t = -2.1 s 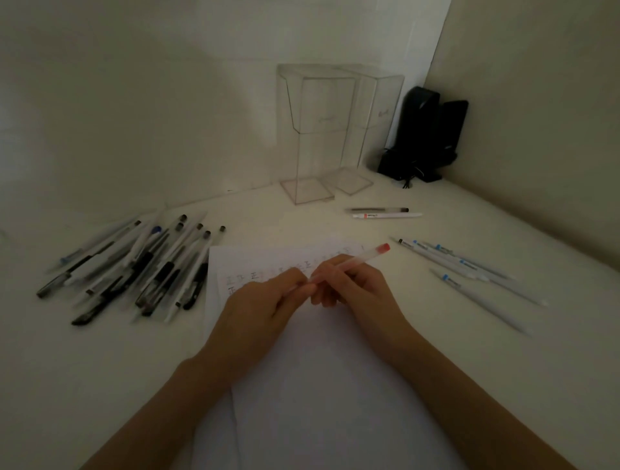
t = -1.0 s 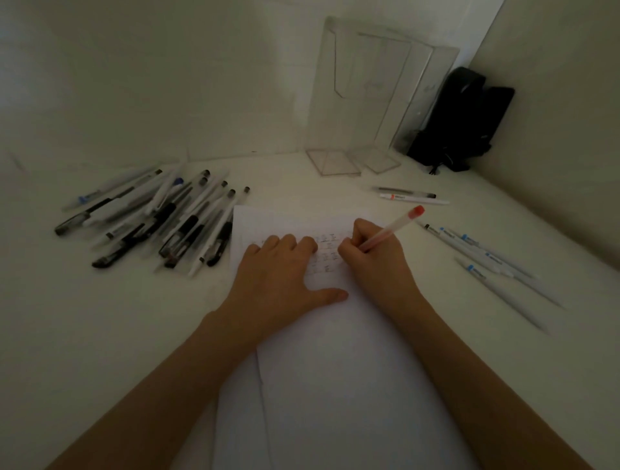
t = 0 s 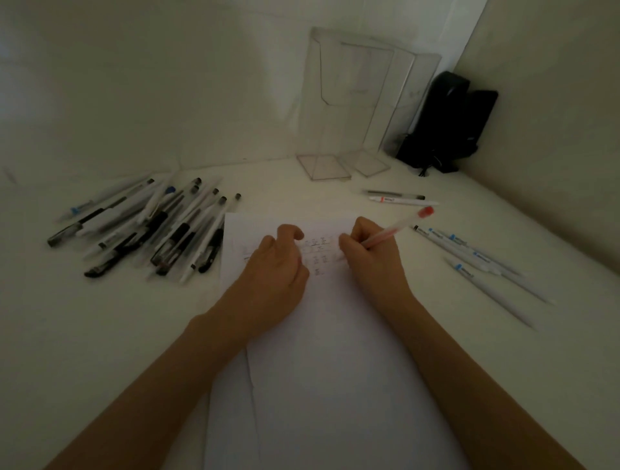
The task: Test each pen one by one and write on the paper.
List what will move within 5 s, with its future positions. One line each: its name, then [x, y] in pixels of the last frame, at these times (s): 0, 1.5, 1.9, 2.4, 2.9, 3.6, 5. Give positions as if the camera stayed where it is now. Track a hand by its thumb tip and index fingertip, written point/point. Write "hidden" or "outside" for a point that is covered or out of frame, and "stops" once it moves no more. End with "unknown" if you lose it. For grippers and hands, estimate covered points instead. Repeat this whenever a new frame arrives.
translucent pen with red end: [387, 232] outside outside hidden hidden hidden hidden
white pen with blue label: [490, 293] [490, 293] [490, 293] [490, 293] [493, 295] [405, 255] [374, 222]
left hand: [304, 255]/[305, 232] outside outside outside [437, 322]/[435, 309] [310, 268]/[315, 272] [335, 301]/[312, 247]
right hand: [338, 237]/[357, 248] outside outside outside [501, 300]/[504, 284] [353, 248]/[376, 249] [324, 237]/[348, 250]

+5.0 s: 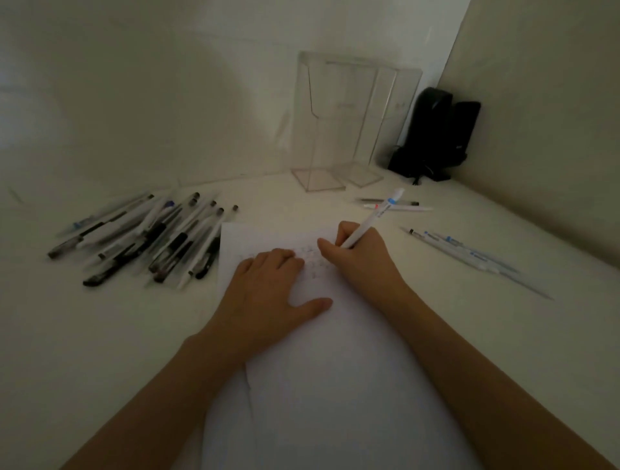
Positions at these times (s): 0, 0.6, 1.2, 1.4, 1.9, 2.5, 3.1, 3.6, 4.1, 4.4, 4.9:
white pen with blue label: [368, 223] [361, 224] [360, 224] [358, 224] [384, 220] [328, 248] [326, 265] [228, 237] [236, 237] stops
white pen with black label: [444, 249] [444, 249] [444, 249] [444, 249] [444, 249] [444, 249] [444, 249] [444, 249] [444, 249] [440, 256] [430, 238]
left hand: [332, 299]/[309, 251] [333, 298]/[309, 254] [333, 296]/[309, 252] [332, 296]/[309, 252] [330, 294]/[308, 251] [332, 248]/[344, 243] [342, 277]/[343, 257] [246, 244]/[235, 230] [325, 302]/[327, 283] [323, 299]/[328, 285] [323, 297]/[330, 287]
right hand: [320, 241]/[344, 251] [322, 252]/[343, 254] [320, 254]/[340, 256] [320, 255]/[340, 257] [331, 227]/[346, 249] [325, 242]/[327, 235] [323, 228]/[314, 224] [370, 215]/[361, 214] [426, 238]/[432, 235] [413, 237]/[423, 237] [361, 216]/[393, 227]

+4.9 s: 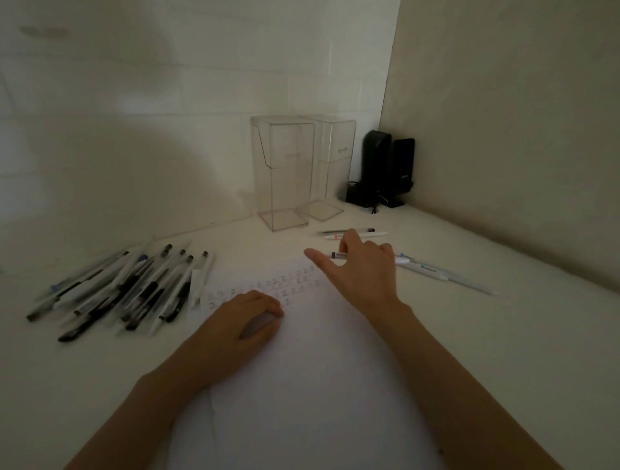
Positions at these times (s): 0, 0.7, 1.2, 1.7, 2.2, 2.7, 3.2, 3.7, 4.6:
white pen with black label: [370, 258] [324, 252] [332, 263] [328, 260] [331, 258] [330, 259] [327, 276] [276, 269] [215, 260]
left hand: [279, 322]/[289, 314] [286, 329]/[288, 314] [286, 333]/[298, 307] [286, 341]/[303, 304] [287, 341]/[303, 305] [294, 345]/[303, 306] [288, 342]/[297, 304] [283, 310]/[265, 318] [210, 275]/[224, 270]
right hand: [310, 247]/[343, 253] [303, 231]/[301, 259] [289, 269]/[307, 276] [297, 277]/[312, 279] [301, 277]/[316, 278] [298, 281]/[311, 281] [293, 271]/[298, 270] [295, 256]/[293, 246] [290, 262]/[284, 238]

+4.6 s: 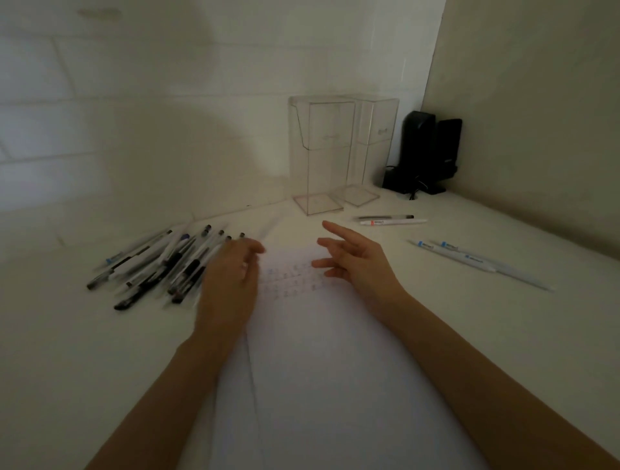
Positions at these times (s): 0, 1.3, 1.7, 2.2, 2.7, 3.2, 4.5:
white pen with black label: [257, 239] [215, 259] stops
white pen with blue label: [452, 255] [418, 249] [397, 244] [383, 232] [393, 239] [380, 243] [343, 286]
left hand: [250, 254]/[263, 250] [333, 319]/[337, 296] [328, 315]/[338, 298] [328, 314]/[336, 297] [351, 322]/[354, 285] [349, 322]/[356, 283] [355, 311]/[357, 269]
right hand: [328, 245]/[323, 221] [364, 225]/[380, 238] [338, 235]/[365, 248] [363, 212]/[357, 238] [346, 253]/[365, 259] [343, 260]/[359, 265] [339, 260]/[327, 245]

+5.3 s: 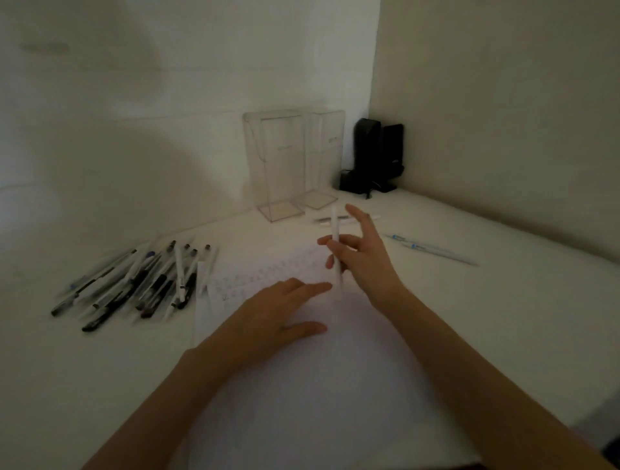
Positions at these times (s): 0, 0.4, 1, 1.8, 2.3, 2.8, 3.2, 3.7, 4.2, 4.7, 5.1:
white pen with blue label: [336, 246] outside hidden hidden hidden hidden hidden hidden hidden hidden hidden
white pen with blue label: [441, 254] [441, 254] [441, 254] [436, 251] [424, 245] [365, 259] [357, 248] [351, 239] [338, 236] [333, 236] [338, 233]
left hand: [330, 322]/[334, 282] outside/[613, 364] outside/[618, 366] [341, 295]/[345, 296] [281, 281]/[284, 282] [309, 294]/[288, 263] [308, 294]/[289, 263] [309, 294]/[290, 264] [309, 294]/[292, 263] [308, 295]/[291, 264] [308, 296]/[296, 266]
right hand: [329, 242]/[338, 211] outside outside [424, 245]/[424, 236] [397, 240]/[408, 238] [314, 258]/[345, 261] [318, 251]/[334, 242] [320, 233]/[321, 243] [298, 254]/[316, 257] [305, 261]/[319, 258] [306, 260]/[320, 259]

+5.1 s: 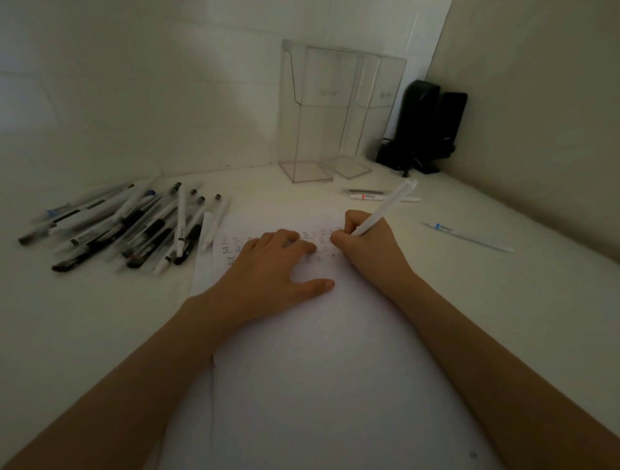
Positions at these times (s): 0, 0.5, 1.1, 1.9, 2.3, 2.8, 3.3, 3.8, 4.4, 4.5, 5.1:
white pen with blue label: [381, 210] [372, 217] [394, 212] [338, 234] [340, 242] [564, 325] outside hidden hidden hidden hidden
white pen with blue label: [468, 237] [468, 237] [468, 237] [468, 237] [468, 237] [468, 237] [468, 237] [468, 237] [468, 237] [463, 238] [406, 233]
left hand: [331, 279]/[321, 240] [335, 280]/[321, 242] [333, 279]/[319, 241] [339, 273]/[349, 234] [356, 293]/[358, 261] [544, 420]/[537, 358] outside outside [364, 271]/[372, 264] [341, 270]/[349, 257] [334, 276]/[315, 234]
right hand: [334, 236]/[354, 238] [329, 239]/[347, 242] [337, 217]/[357, 231] [365, 224]/[349, 193] [338, 215]/[338, 195] [564, 279]/[554, 256] outside outside [472, 238]/[470, 215] [460, 233]/[464, 217] [352, 229]/[390, 246]

